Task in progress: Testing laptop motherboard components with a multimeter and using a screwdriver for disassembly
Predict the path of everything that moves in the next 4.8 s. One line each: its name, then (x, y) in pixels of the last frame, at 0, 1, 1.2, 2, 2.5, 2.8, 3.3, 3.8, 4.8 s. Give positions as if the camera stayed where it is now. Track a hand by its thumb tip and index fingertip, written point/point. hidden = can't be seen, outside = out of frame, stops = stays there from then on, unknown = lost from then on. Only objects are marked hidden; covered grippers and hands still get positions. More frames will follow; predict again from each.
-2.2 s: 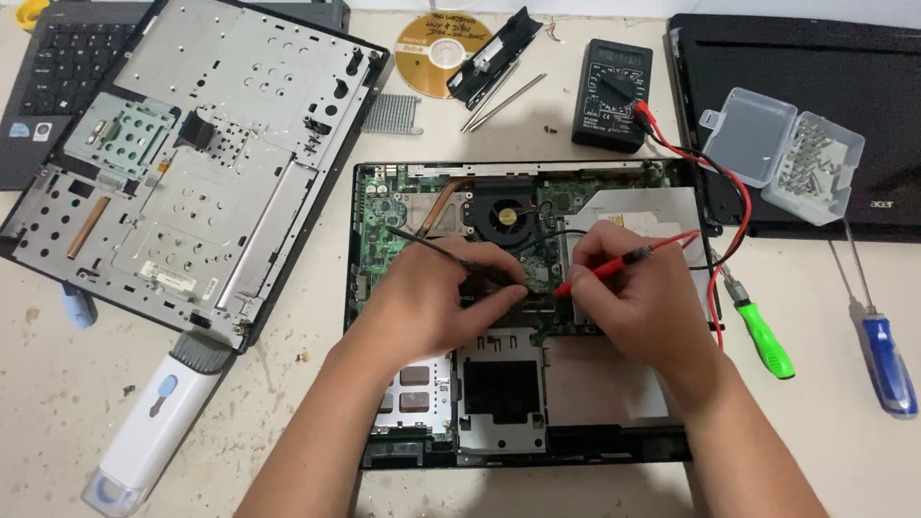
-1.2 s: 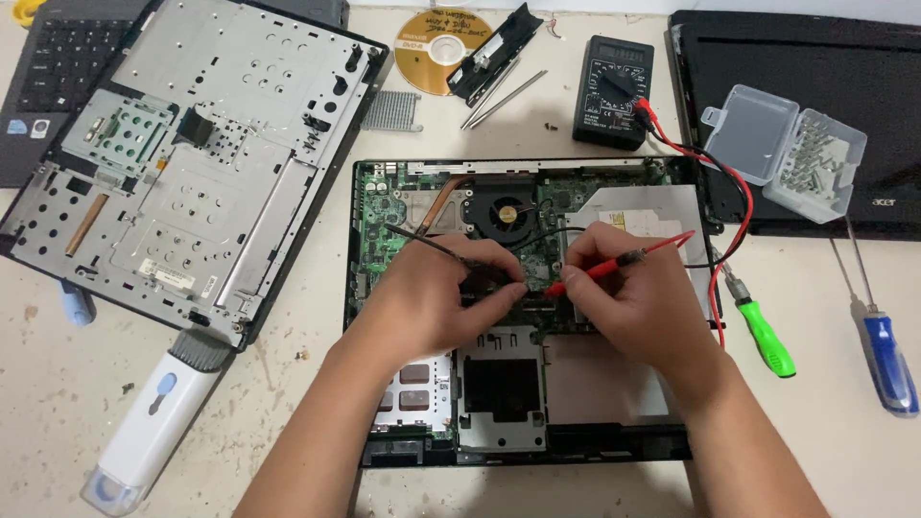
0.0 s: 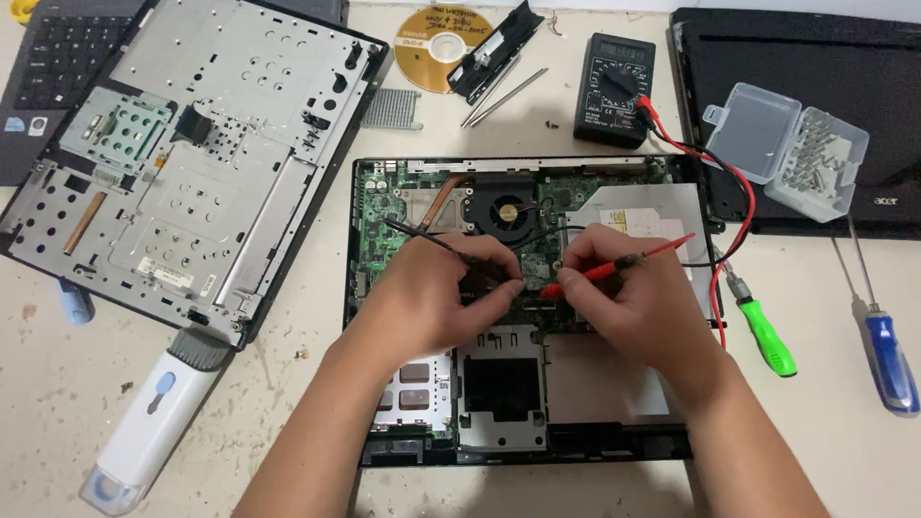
red multimeter probe: (589, 275) (583, 274) (584, 275) (571, 247) (579, 216) (597, 204) (627, 203) (624, 207) (617, 209)
black multimeter probe: (482, 266) (468, 247) (435, 228) (403, 213) (439, 222) (452, 227) (506, 191) (522, 224) (513, 217)
left hand: (512, 287)/(520, 281) (502, 268)/(510, 269) (480, 233)/(483, 228) (448, 212)/(445, 206) (475, 216)/(485, 201) (484, 219)/(492, 205) (543, 174)/(549, 190) (534, 225)/(548, 208) (531, 210)/(543, 201)
right hand: (566, 273)/(568, 279) (561, 275)/(564, 280) (560, 273)/(560, 278) (543, 234)/(541, 239) (564, 211)/(568, 204) (601, 187)/(590, 200) (613, 187)/(610, 201) (615, 194)/(611, 201) (610, 196)/(604, 204)

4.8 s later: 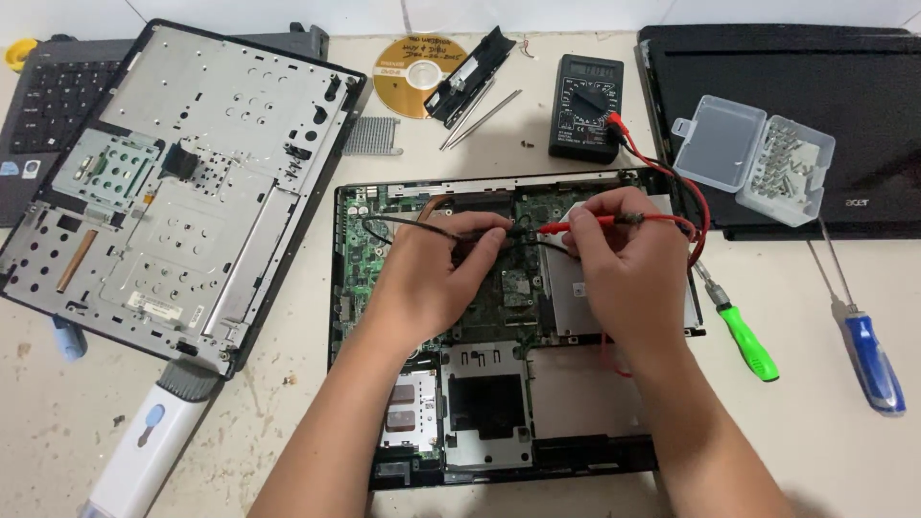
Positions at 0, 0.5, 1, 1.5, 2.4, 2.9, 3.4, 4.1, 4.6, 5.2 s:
black multimeter probe: (486, 236) (482, 230) (482, 224) (496, 218) (492, 225) (492, 225) (489, 225) stops
left hand: (502, 229)/(515, 219) (493, 224)/(509, 210) (496, 215)/(519, 190) (481, 217)/(503, 206) (494, 211)/(517, 208) stops
right hand: (581, 211)/(577, 219) (580, 204)/(578, 209) (572, 213)/(571, 209) (605, 207)/(573, 202) stops

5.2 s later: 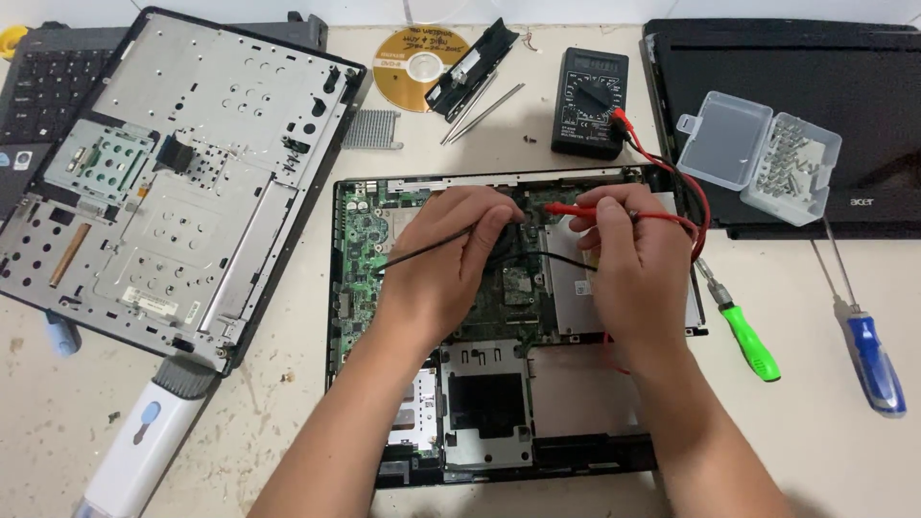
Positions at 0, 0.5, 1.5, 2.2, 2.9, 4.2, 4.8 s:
black multimeter probe: (486, 224) (485, 223) (484, 221) (484, 222) (492, 226) (492, 228) (503, 236)
left hand: (495, 205)/(518, 204) (490, 208)/(514, 217) (493, 209)/(514, 215) (492, 208)/(518, 208) (501, 211)/(523, 206) (503, 214)/(524, 204) (516, 216)/(536, 204)

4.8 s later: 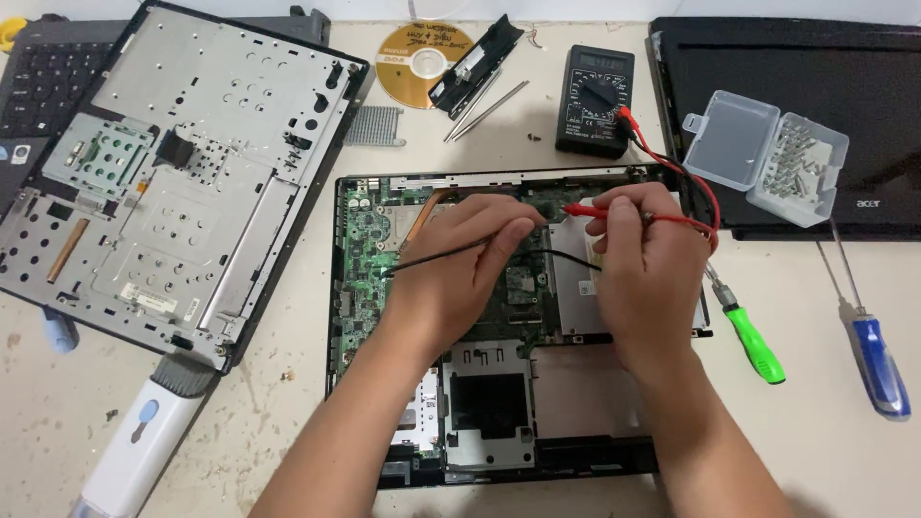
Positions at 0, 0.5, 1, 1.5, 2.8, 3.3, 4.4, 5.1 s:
red multimeter probe: (602, 213) (600, 213) (598, 214) (596, 214) (593, 215) (584, 216) (551, 240) (567, 239)
black multimeter probe: (507, 235) (513, 239) (512, 238) (512, 238) (512, 241) (448, 213) (458, 212) (486, 235)
left hand: (521, 213)/(540, 202) (530, 222)/(546, 219) (529, 221)/(545, 217) (528, 224)/(543, 218) (532, 223)/(544, 212) (410, 172)/(458, 216) (441, 184)/(475, 214) (480, 199)/(494, 244)
right hand: (626, 201)/(594, 207) (624, 202)/(593, 206) (619, 203)/(590, 209) (614, 205)/(586, 211) (611, 205)/(581, 209) (609, 200)/(574, 210) (569, 217)/(538, 237) (582, 208)/(564, 236)

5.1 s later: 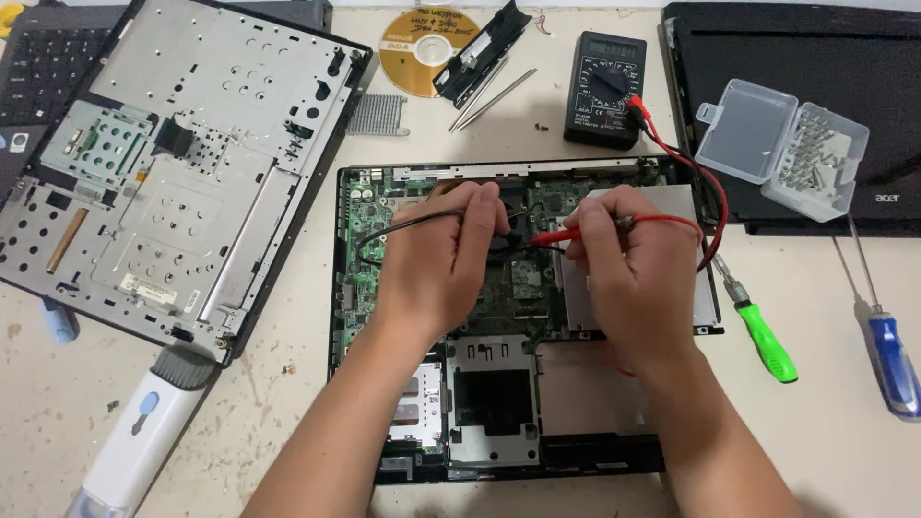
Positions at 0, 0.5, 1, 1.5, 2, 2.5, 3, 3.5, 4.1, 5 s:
red multimeter probe: (576, 233) (574, 235) (576, 233) (573, 236) (573, 236) (595, 246) (575, 248) (574, 248) (574, 247) (601, 213)
black multimeter probe: (492, 227) (491, 232) (490, 231) (490, 232) (490, 232) (478, 240) (490, 248) (491, 248) (491, 248) (486, 267)
left hand: (487, 190)/(501, 237) (485, 190)/(497, 240) (485, 190)/(494, 237) (485, 192)/(494, 240) (485, 189)/(493, 238) (464, 185)/(483, 243) (483, 195)/(487, 253) (482, 194)/(486, 256) (484, 194)/(485, 253) (495, 199)/(470, 268)
right hand: (592, 201)/(572, 230) (590, 203)/(567, 236) (592, 205)/(570, 230) (590, 204)/(568, 234) (589, 205)/(569, 235) (622, 203)/(590, 236) (589, 203)/(570, 247) (589, 205)/(566, 246) (586, 205)/(568, 244) (637, 180)/(603, 204)

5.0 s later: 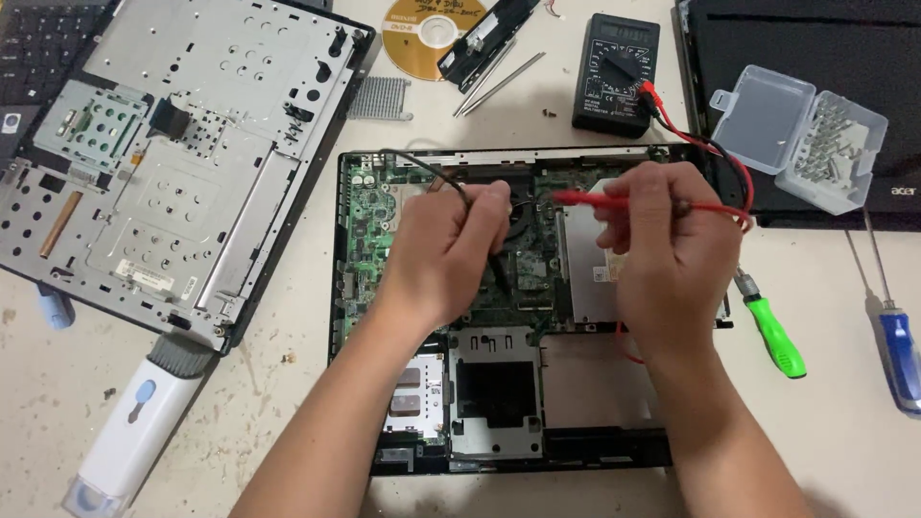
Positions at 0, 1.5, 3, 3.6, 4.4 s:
red multimeter probe: (612, 201) (585, 238) (594, 231) (594, 231) (585, 226)
black multimeter probe: (492, 256) (490, 237) (494, 232) (493, 232) (495, 224)
left hand: (502, 186)/(475, 257) (487, 172)/(494, 243) (487, 172)/(497, 238) (487, 176)/(497, 237) (491, 172)/(499, 228)
right hand: (650, 168)/(614, 193) (603, 187)/(582, 238) (616, 180)/(588, 229) (616, 178)/(590, 228) (603, 182)/(581, 222)

